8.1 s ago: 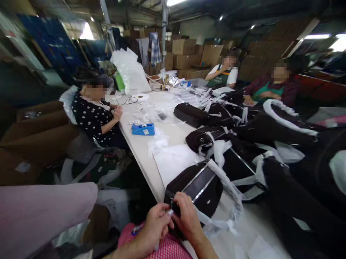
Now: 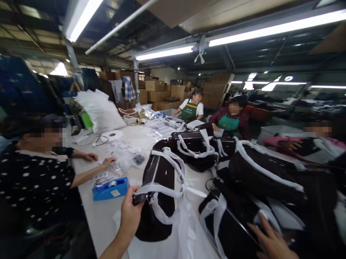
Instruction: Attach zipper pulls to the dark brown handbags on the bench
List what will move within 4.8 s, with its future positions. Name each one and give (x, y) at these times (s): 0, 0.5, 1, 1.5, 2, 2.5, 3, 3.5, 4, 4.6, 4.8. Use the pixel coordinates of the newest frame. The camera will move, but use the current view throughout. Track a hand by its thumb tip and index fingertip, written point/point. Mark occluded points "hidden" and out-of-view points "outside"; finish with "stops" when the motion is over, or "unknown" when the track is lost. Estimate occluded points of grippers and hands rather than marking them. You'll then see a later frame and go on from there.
dark brown handbag with white-wrapped handles: (158, 193) (182, 236) (182, 236) (180, 239) (183, 242) (186, 245) (187, 246) (185, 245) (185, 248) (192, 248) (192, 246)
left hand: (145, 198)/(141, 193) outside/(177, 238) outside/(164, 255) outside outside outside outside outside outside outside outside
right hand: (264, 249)/(248, 226) outside outside outside outside outside outside outside outside outside outside

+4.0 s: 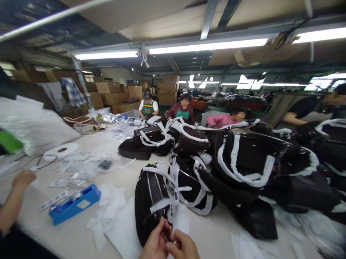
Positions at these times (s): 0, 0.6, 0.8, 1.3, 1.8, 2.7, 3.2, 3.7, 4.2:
dark brown handbag with white-wrapped handles: (154, 204) (157, 200) (158, 199) (159, 199) (157, 199) (154, 199) stops
white tissue wrapping strip: hidden (252, 256) (252, 256) (249, 257) outside (191, 249) (186, 240) (177, 228) (169, 219)
left hand: (164, 217)/(165, 221) (170, 227)/(169, 224) (170, 224)/(168, 221) (168, 223)/(170, 220) (171, 222)/(169, 221) (175, 219)/(173, 220) (176, 217)/(176, 221) (176, 218)/(176, 221) (174, 218)/(173, 220)
right hand: (168, 244)/(171, 246) (173, 245)/(173, 244) (184, 245)/(183, 249) outside outside (194, 252)/outside (191, 243)/(195, 255) (186, 239)/(188, 243) (176, 224)/(174, 225)

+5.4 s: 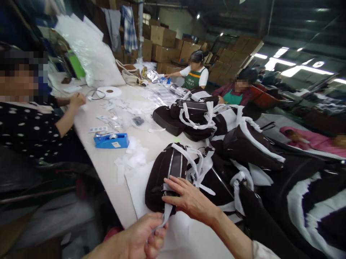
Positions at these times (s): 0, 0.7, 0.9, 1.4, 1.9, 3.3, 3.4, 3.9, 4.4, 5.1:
dark brown handbag with white-wrapped handles: (169, 176) (172, 185) (173, 185) (176, 185) (178, 183) (178, 182) (179, 182) (177, 183) stops
white tissue wrapping strip: (165, 216) (148, 227) (150, 223) (153, 208) (155, 201) (157, 193) (156, 196) (155, 199) (154, 205) (156, 208)
left hand: (168, 226)/(164, 226) (154, 222)/(152, 227) (152, 233)/(146, 221) (153, 214)/(154, 211) (156, 202)/(153, 208) (151, 201)/(151, 205) (152, 203)/(151, 207) (157, 202)/(150, 210) (160, 203)/(152, 209) (160, 200)/(154, 207)
right hand: (176, 210)/(162, 198) (159, 210)/(154, 207) (158, 209)/(153, 206) (159, 216)/(152, 204) (161, 202)/(156, 200) (160, 203)/(158, 197) (161, 207)/(158, 201) (159, 206)/(156, 207) (160, 205)/(157, 209) (160, 214)/(157, 207)

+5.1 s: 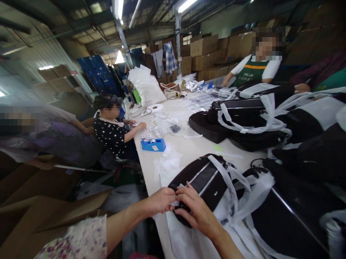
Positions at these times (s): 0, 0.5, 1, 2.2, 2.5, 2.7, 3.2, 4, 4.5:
white tissue wrapping strip: (175, 203) (174, 194) (171, 195) (171, 192) (172, 190) (174, 189) (173, 187) (172, 192) (172, 192)
left hand: (179, 198)/(174, 203) (173, 202)/(172, 206) (170, 198)/(169, 205) (166, 194)/(169, 195) (169, 191)/(171, 192) (169, 189)/(171, 192) (170, 189)/(169, 191) (170, 194)/(169, 195) (171, 195)/(170, 198)
right hand: (176, 209)/(174, 201) (177, 198)/(175, 202) (176, 200)/(172, 193) (172, 190)/(174, 195) (173, 188)/(175, 193) (174, 187)/(176, 192) (173, 188)/(174, 191) (176, 193)/(173, 191) (176, 193)/(171, 191)

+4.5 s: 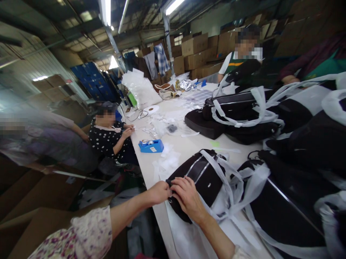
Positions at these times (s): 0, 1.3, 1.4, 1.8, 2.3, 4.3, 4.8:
dark brown handbag with white-wrapped handles: (196, 183) (195, 182) (195, 182) (194, 183) (189, 183) hidden hidden
right hand: (175, 193)/(170, 191) (177, 198)/(174, 197) (177, 198)/(174, 197) (176, 199)/(173, 197) (174, 192)/(173, 197) unknown

